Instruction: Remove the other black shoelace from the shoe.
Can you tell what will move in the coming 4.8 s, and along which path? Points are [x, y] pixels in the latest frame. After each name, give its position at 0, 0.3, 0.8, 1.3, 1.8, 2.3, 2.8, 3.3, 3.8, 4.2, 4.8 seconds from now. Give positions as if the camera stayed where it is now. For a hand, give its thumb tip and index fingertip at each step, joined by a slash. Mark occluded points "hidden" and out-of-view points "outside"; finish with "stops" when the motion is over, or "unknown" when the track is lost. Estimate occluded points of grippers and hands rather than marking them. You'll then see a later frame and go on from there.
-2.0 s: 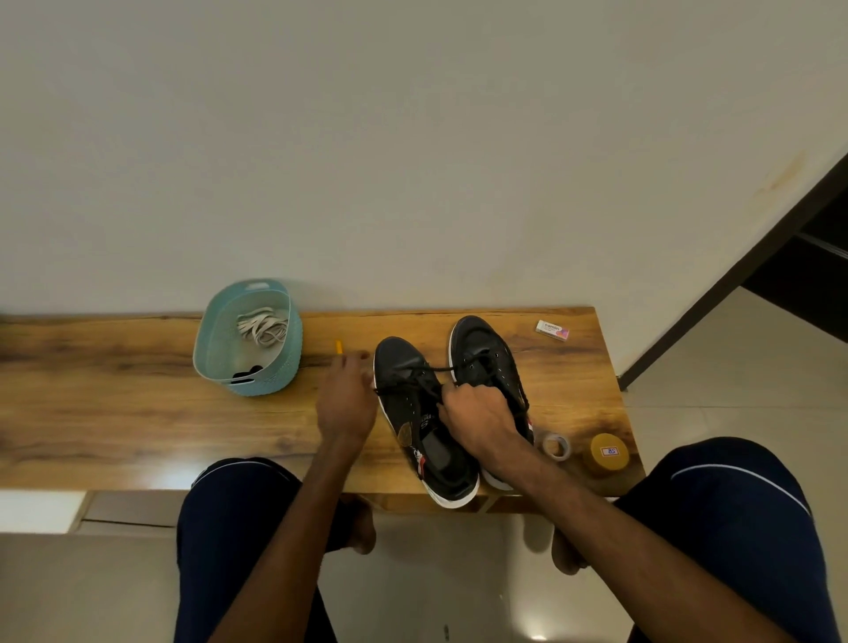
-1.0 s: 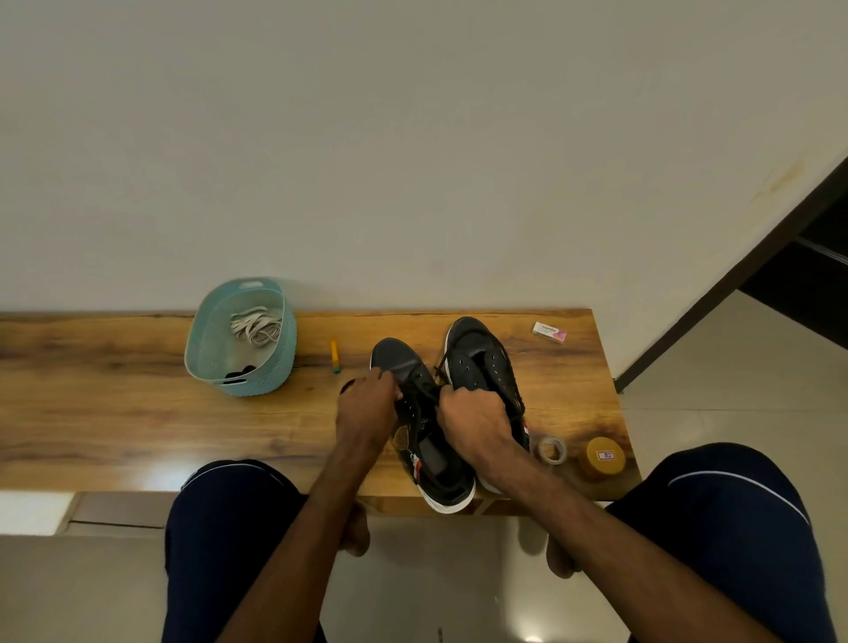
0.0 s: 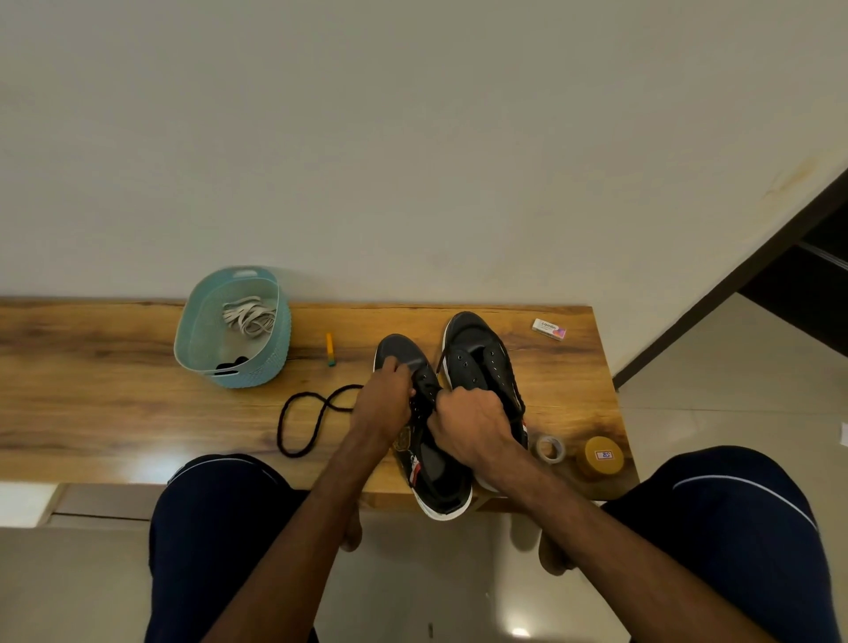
black shoelace: [325, 404] [317, 411] [323, 407] [321, 406] [356, 382] [326, 407] [341, 396] [326, 411] [328, 411] [329, 412] [348, 411]
left hand: [411, 386]/[409, 375] [368, 372]/[371, 376] [399, 373]/[399, 371] [411, 381]/[412, 365] [306, 362]/[309, 351] [418, 385]/[409, 381] [299, 374]/[293, 371] [411, 398]/[395, 390] [414, 417]/[391, 384] [405, 418]/[390, 394] [408, 417]/[387, 393]
right hand: [432, 403]/[446, 408] [440, 399]/[451, 409] [441, 405]/[440, 389] [448, 405]/[448, 399] [450, 404]/[450, 398] [448, 404]/[448, 400] [451, 406]/[452, 405] [414, 411]/[440, 406] [413, 391]/[412, 378] [415, 395]/[415, 398] [408, 406]/[414, 400]

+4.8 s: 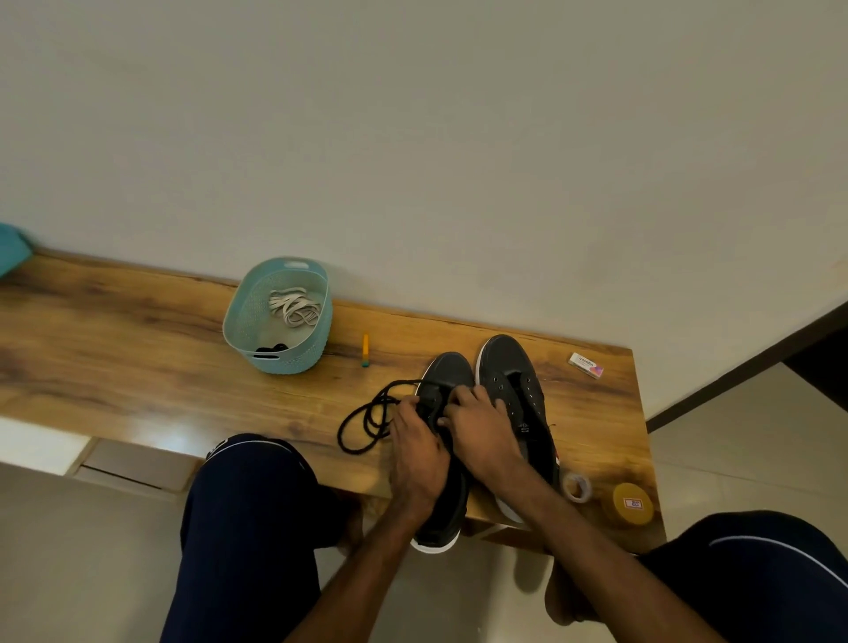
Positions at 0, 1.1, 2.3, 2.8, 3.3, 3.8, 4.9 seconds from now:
black shoelace: [379, 414] [451, 380] [469, 405] [473, 405] [469, 405] [475, 409] [457, 388]
left hand: [438, 429]/[420, 402] [436, 431]/[409, 388] [404, 388]/[399, 385] [448, 389]/[444, 395] [446, 390]/[446, 365] [460, 392]/[457, 378] [421, 348]/[428, 349]
right hand: [439, 419]/[445, 413] [493, 353]/[486, 365] [428, 442]/[472, 434] [462, 437]/[462, 427] [470, 438]/[469, 430] [472, 436]/[472, 427] [482, 431]/[479, 425]

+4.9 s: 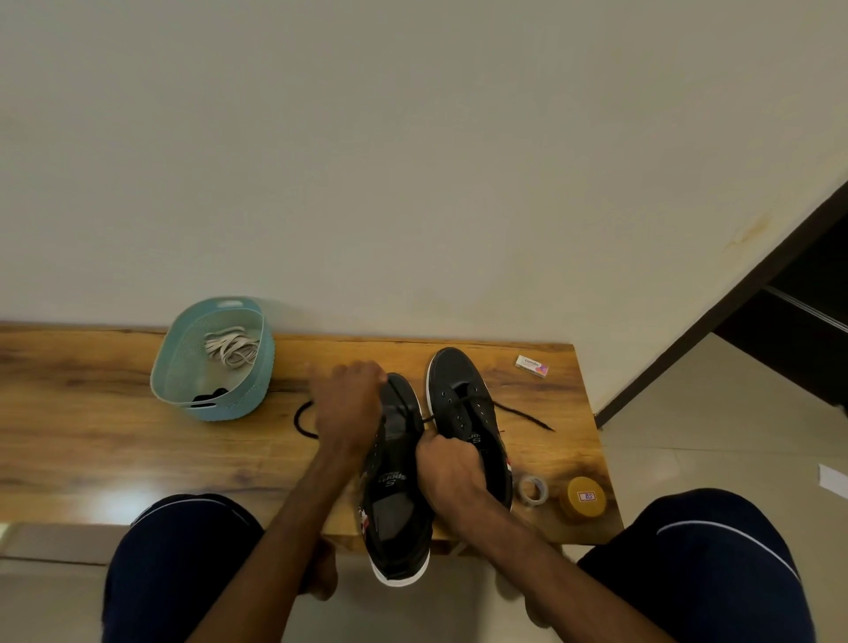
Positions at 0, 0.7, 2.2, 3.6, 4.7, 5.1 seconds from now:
black shoelace: [398, 411] [317, 413] [273, 423] [336, 431] [332, 433] [346, 426]
left hand: [360, 375]/[367, 375] [395, 411]/[393, 408] [381, 463]/[374, 451] [403, 483]/[350, 442] [398, 473]/[352, 445] [398, 476]/[354, 446]
right hand: [431, 449]/[429, 443] [419, 461]/[420, 413] [385, 426]/[376, 418] [416, 406]/[410, 395] [406, 416]/[401, 404] [442, 403]/[433, 394]

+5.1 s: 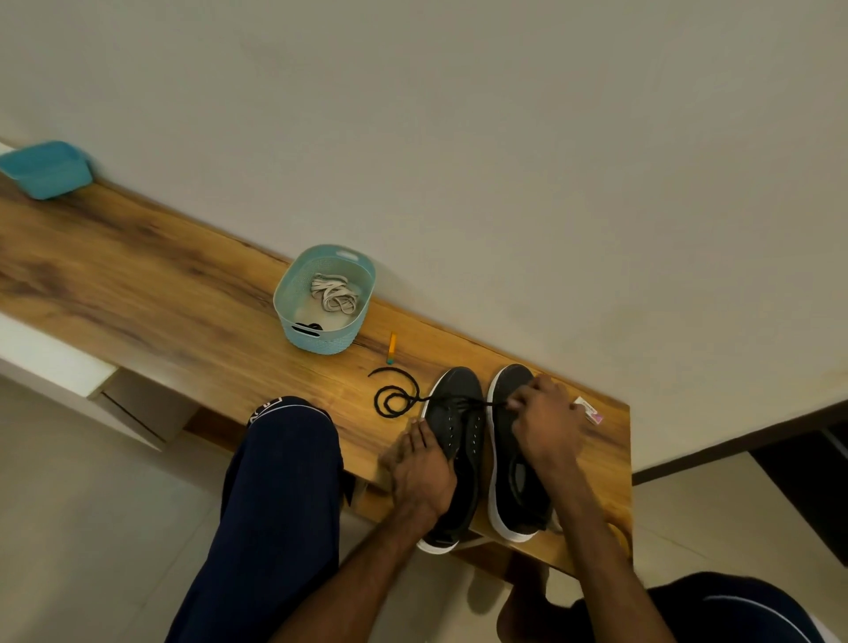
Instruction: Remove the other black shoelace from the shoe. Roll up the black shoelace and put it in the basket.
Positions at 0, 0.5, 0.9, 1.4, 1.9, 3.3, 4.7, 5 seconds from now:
black shoelace: [431, 398] [415, 400] [446, 398] [405, 400] [402, 399] [665, 422] hidden hidden
left hand: [453, 459]/[420, 417] [453, 451]/[422, 416] [448, 433]/[421, 410] [453, 441]/[433, 404] [479, 423]/[451, 393] outside unknown
right hand: [519, 411]/[511, 400] [471, 416]/[466, 411] [498, 425]/[498, 421] [472, 410]/[467, 413] [489, 382]/[485, 386] outside/[824, 149] unknown

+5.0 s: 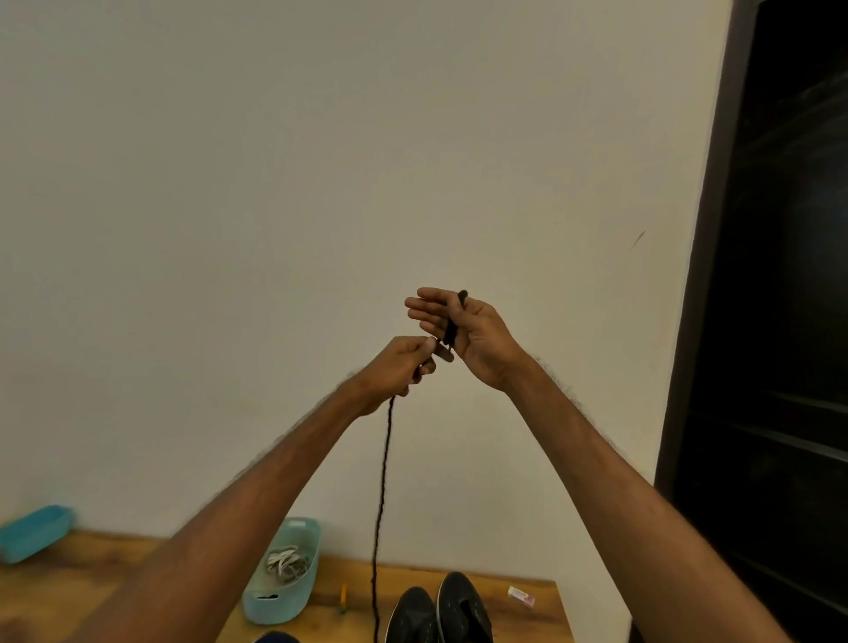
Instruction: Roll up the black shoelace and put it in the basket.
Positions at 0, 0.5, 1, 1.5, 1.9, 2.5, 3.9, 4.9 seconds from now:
black shoelace: [447, 338] [441, 358] [444, 397] [442, 411] [416, 437] [421, 443] [446, 432] [443, 463]
left hand: [434, 337]/[446, 360] [448, 360]/[434, 360] [431, 396]/[423, 387] [434, 427]/[435, 413] [416, 387]/[408, 376] [435, 395]/[425, 385] [451, 468]/[444, 483] [429, 438]/[450, 468]
right hand: [450, 295]/[421, 296] [451, 328]/[420, 324] [440, 365]/[419, 374] [430, 404]/[419, 417] [415, 406]/[393, 431] [414, 402]/[384, 434] [471, 391]/[419, 411] [440, 427]/[433, 458]

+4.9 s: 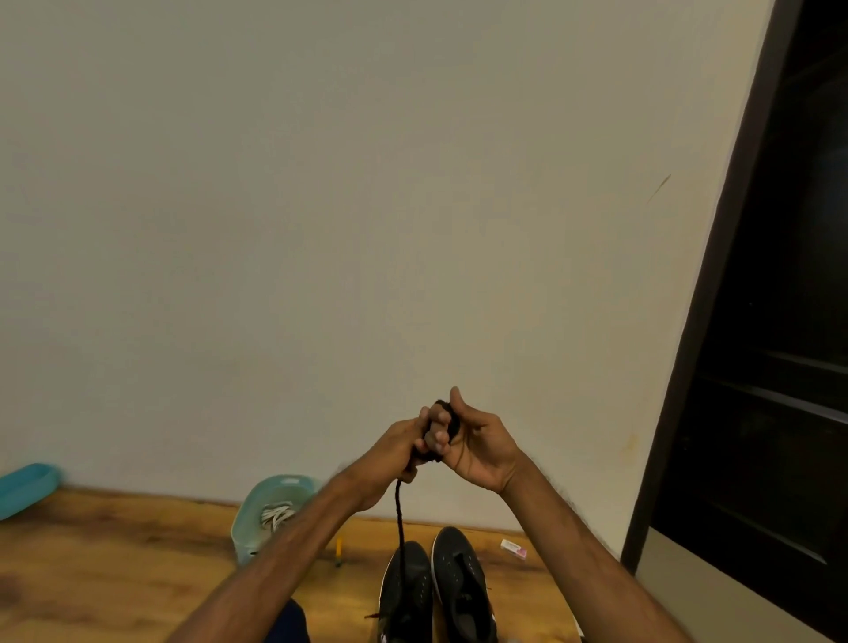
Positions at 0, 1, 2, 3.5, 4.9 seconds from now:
black shoelace: [444, 431] [421, 432] [408, 476] [421, 484] [404, 491]
left hand: [429, 404]/[453, 436] [408, 415]/[419, 433] [398, 421]/[388, 443] [410, 448]/[416, 470] [389, 473]/[413, 488]
right hand: [441, 392]/[434, 426] [423, 401]/[413, 417] [394, 463]/[385, 494] [425, 431]/[396, 493] [407, 452]/[405, 480]

